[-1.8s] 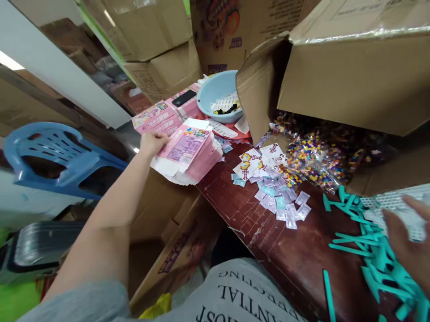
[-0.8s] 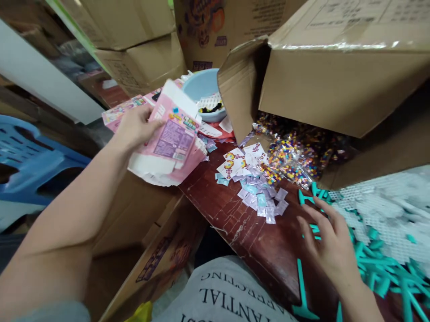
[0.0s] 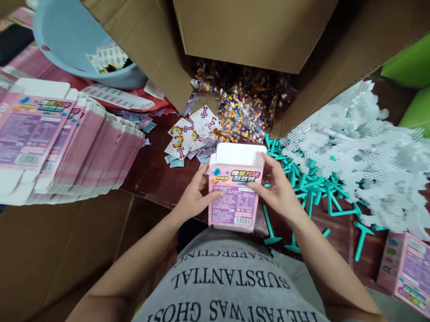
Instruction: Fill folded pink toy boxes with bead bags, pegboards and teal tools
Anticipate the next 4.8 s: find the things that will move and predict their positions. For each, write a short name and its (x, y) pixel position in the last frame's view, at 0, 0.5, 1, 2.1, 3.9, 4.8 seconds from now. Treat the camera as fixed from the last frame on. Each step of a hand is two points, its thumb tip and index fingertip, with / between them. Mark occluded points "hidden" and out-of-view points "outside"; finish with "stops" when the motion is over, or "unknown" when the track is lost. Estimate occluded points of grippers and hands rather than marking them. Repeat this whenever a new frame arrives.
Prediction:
pink toy box: (234, 191) (236, 208) (241, 209) (217, 200) (192, 202) (206, 199)
white pegboard: hidden hidden hidden (263, 142) (258, 171) (181, 149)
bag of colorful beads: hidden hidden hidden (249, 120) (261, 182) hidden
left hand: (224, 195)/(219, 167) (224, 185)/(226, 176) (232, 191)/(232, 184) (243, 131)/(236, 119) (185, 210)/(183, 188) (201, 200)/(199, 184)
right hand: (248, 183)/(255, 160) (257, 190)/(256, 171) (253, 187)/(252, 186) (270, 131)/(270, 130) (255, 174)/(263, 165) (164, 154)/(178, 141)

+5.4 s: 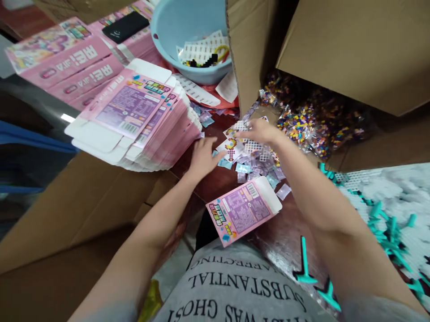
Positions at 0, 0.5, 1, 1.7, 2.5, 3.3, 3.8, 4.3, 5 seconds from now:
pink toy box: (242, 209) (242, 209) (242, 209) (255, 228) (271, 221) (283, 232) (276, 227) (264, 199) (188, 178)
white pegboard: (251, 143) (289, 174) (284, 185) (328, 243) (317, 217) (327, 222) (308, 225) (252, 202) (188, 176)
bag of colorful beads: hidden (264, 167) (284, 176) (321, 232) (297, 208) hidden hidden hidden hidden
left hand: (228, 158)/(221, 145) (247, 160)/(241, 150) (271, 184)/(266, 172) (244, 231)/(246, 197) (265, 227)/(263, 203) (275, 237)/(270, 208) (257, 233)/(256, 208) (236, 213)/(234, 192) (191, 201)/(184, 192)
right hand: (234, 139)/(244, 136) (265, 170)/(263, 164) (290, 198)/(286, 176) (345, 258)/(336, 240) (333, 237)/(341, 217) (366, 213)/(365, 198) (331, 220)/(314, 175) unknown

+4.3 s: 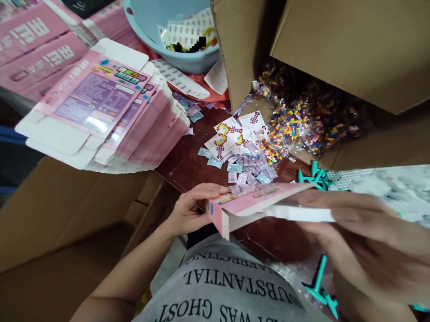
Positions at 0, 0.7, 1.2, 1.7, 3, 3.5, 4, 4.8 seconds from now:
pink toy box: (252, 204) (172, 180) (182, 189) (209, 218) (256, 217) (294, 239) (301, 244) (287, 218)
white pegboard: (241, 205) (172, 177) (182, 184) (202, 218) (256, 210) (298, 242) (293, 227) (286, 206)
bead pattern card: (222, 143) (221, 139) (223, 145) (234, 180) (292, 217) (353, 261) (354, 282) (276, 201)
left hand: (222, 219)/(220, 197) (175, 205)/(169, 195) (173, 208)/(170, 196) (188, 230)/(180, 212) (237, 234)/(228, 208) (273, 251)/(269, 229) (271, 252)/(273, 235) (265, 231)/(261, 194)

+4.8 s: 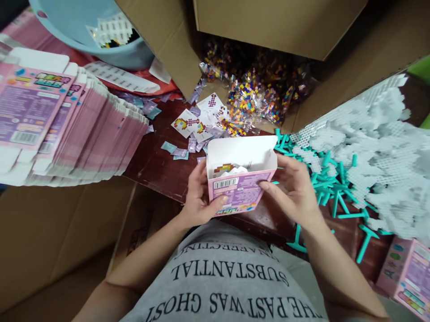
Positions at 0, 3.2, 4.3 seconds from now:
pink toy box: (240, 182) hidden outside
pink toy box: (28, 109) (194, 161) (240, 202)
left hand: (225, 199)/(206, 164) (144, 163)/(136, 131) (229, 172)/(229, 161)

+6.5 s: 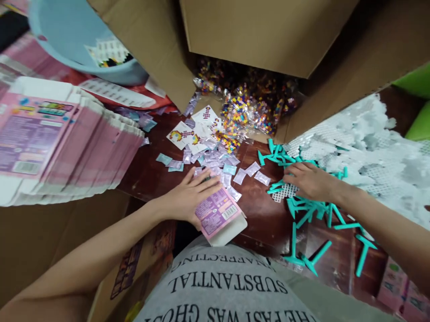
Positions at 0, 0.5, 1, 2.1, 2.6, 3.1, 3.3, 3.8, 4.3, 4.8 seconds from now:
pink toy box: (217, 212) (212, 208) (203, 210) (194, 198) (203, 205) (199, 203) (202, 203) (140, 201) (171, 202) (178, 194)
white pegboard: (285, 191) (278, 169) (219, 130) (235, 119) (215, 172) (219, 182) hidden hidden hidden hidden
bag of colorful beads: hidden hidden (233, 113) (215, 132) (227, 179) (207, 170) hidden hidden hidden hidden
teal T-shaped tool: hidden hidden hidden hidden hidden hidden hidden (221, 170) (202, 144) (197, 132)
bead pattern card: (180, 136) (180, 136) (180, 136) (180, 136) (180, 136) (180, 136) (180, 136) (180, 136) (180, 135) (162, 117)
left hand: (207, 228)/(223, 187) (209, 204)/(212, 183) (204, 208)/(206, 179) (186, 194)/(186, 185) (194, 204)/(193, 190) (189, 207)/(185, 193) (189, 212)/(184, 194) (132, 215)/(128, 208) (156, 214)/(152, 209) (156, 216)/(150, 200)
right hand: (295, 188)/(285, 182) (281, 174)/(279, 165) (221, 141)/(226, 134) (224, 146)/(231, 133) (226, 173)/(223, 162) (215, 174)/(213, 150) (198, 182)/(197, 181) (222, 154)/(231, 147) (190, 130)/(198, 123) (167, 112)/(178, 117)

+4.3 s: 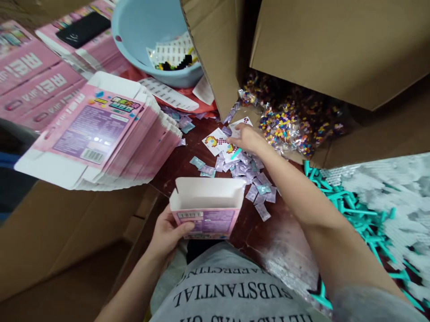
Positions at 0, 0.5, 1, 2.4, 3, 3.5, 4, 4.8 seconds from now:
pink toy box: (206, 210) (215, 204) (236, 214) (271, 225) (286, 234) (276, 232) (265, 253) (272, 261)
teal T-shaped tool: (236, 154) (258, 150) (273, 207) (286, 215) (288, 230) (272, 226) hidden hidden
bead pattern card: (216, 141) (223, 130) (236, 201) (264, 214) (270, 217) (273, 220) hidden hidden
left hand: (194, 222)/(186, 213) (194, 223)/(186, 204) (222, 233)/(213, 212) (250, 247)/(239, 220) (257, 249)/(254, 226) (255, 246)/(250, 208) (251, 219)/(246, 212) (268, 230)/(262, 227)
right hand: (229, 139)/(235, 133) (233, 126)/(239, 131) (238, 199)/(244, 180) (290, 245)/(318, 209) (305, 261)/(331, 259) (296, 242)/(308, 224) (287, 233)/(280, 222) (290, 237)/(285, 234)

